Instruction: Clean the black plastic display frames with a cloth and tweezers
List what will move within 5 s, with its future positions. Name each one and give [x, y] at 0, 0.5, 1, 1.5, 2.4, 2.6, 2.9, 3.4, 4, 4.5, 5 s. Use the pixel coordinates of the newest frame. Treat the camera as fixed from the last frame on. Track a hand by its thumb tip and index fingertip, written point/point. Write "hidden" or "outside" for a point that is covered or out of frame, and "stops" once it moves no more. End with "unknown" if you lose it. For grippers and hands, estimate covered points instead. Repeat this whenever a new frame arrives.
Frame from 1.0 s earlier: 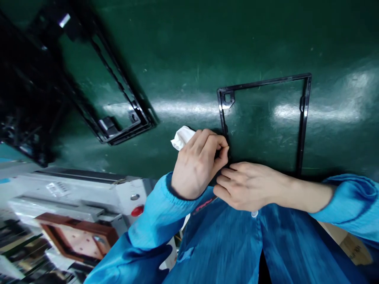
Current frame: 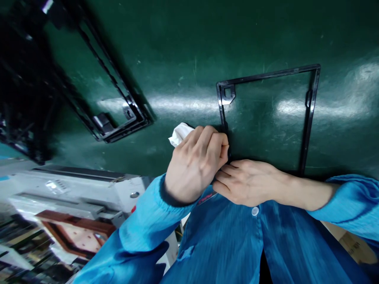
black plastic display frame: [266, 130] [267, 129] [268, 129] [271, 127] [264, 141] [264, 141] [264, 141] [259, 146] stops
left hand: [222, 144]/[221, 149] [216, 143]/[218, 147] [223, 145]/[226, 148] [219, 139]/[223, 145] [191, 133]/[189, 137] [194, 143]/[197, 152] [284, 107]/[290, 70] [292, 80]/[291, 79] [289, 83]/[293, 78] [288, 85]/[293, 78] [290, 82]/[293, 79]

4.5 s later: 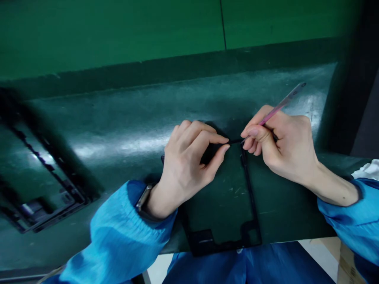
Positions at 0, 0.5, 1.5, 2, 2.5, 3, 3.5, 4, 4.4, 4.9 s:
black plastic display frame: [214, 197] [214, 198] [214, 197] [214, 198] [214, 197] [210, 205] hidden hidden hidden hidden
pink tweezers: [274, 112] [273, 113] [275, 113] [274, 114] [280, 112] [325, 123] hidden hidden hidden hidden
left hand: [225, 146]/[224, 144] [225, 145]/[225, 144] [226, 145]/[225, 144] [227, 145]/[224, 144] [225, 144]/[225, 144] [192, 135]/[190, 130] unknown
right hand: [248, 124]/[246, 138] [246, 124]/[244, 138] [247, 124]/[245, 136] [247, 124]/[245, 137] [248, 125]/[246, 140] [283, 136]/[242, 125] unknown

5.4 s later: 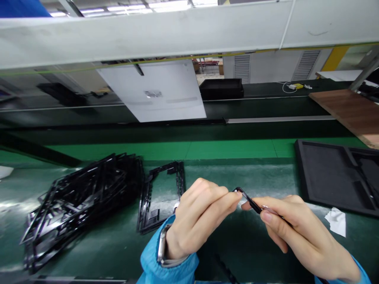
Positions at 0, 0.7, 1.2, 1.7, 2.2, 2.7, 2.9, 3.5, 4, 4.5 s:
pink tweezers: [266, 208] [266, 208] [265, 207] [264, 207] [269, 202] [265, 205] [266, 204] [270, 201] [264, 207] [264, 206]
left hand: [233, 199]/[238, 194] [236, 199]/[238, 198] [235, 200]/[239, 199] [237, 193]/[238, 201] [234, 191]/[236, 199] [237, 194]/[238, 196] [238, 191]/[237, 200] [238, 188]/[238, 181] [241, 191]/[233, 208] [239, 199]/[228, 210]
right hand: [264, 215]/[243, 207] [262, 215]/[253, 226] [262, 216]/[249, 216] [263, 214]/[249, 217] [264, 210]/[244, 204] [262, 212]/[246, 211] [262, 213]/[248, 213] [262, 207]/[245, 205] [257, 211]/[241, 205] [257, 210]/[240, 204]

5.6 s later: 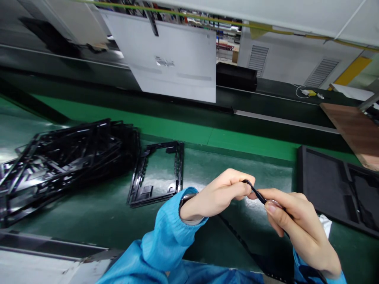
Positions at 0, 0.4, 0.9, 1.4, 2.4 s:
black plastic display frame: [256, 230] [256, 230] [255, 230] [255, 230] [335, 193]
pink tweezers: [275, 203] [274, 202] [271, 202] [272, 200] [319, 206]
left hand: [254, 191]/[237, 198] [254, 190]/[241, 199] [252, 193]/[235, 195] [253, 191]/[236, 193] [246, 165]/[243, 162]
right hand: [266, 206]/[249, 195] [265, 205]/[248, 196] [264, 205]/[246, 194] [264, 203]/[247, 194] [349, 212]/[334, 215]

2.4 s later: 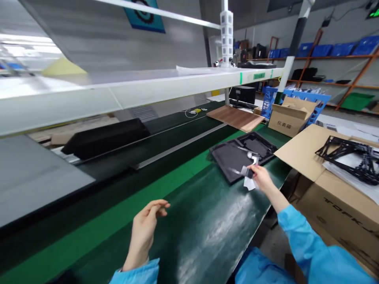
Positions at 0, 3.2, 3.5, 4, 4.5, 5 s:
black plastic display frame: [237, 158] outside [103, 95] hidden hidden [116, 105]
pink tweezers: [238, 172] hidden hidden outside [146, 7] [146, 7]
right hand: [247, 161]/[246, 169] [46, 120]/[81, 131] [69, 174]/[102, 179] [179, 60]/[181, 63] unknown

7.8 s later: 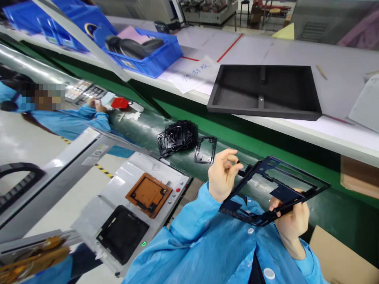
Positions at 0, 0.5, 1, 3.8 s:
black plastic display frame: [278, 191] [289, 193] [293, 195] [253, 197]
black plastic display frame: [266, 193] [274, 194] [277, 196] [248, 191]
left hand: [238, 161]/[233, 153] [242, 160]/[240, 160] [242, 161]/[239, 161] [254, 200]/[252, 201]
right hand: [297, 198]/[283, 195] [303, 216]/[290, 207] [302, 212]/[295, 210] [262, 183]/[253, 183]

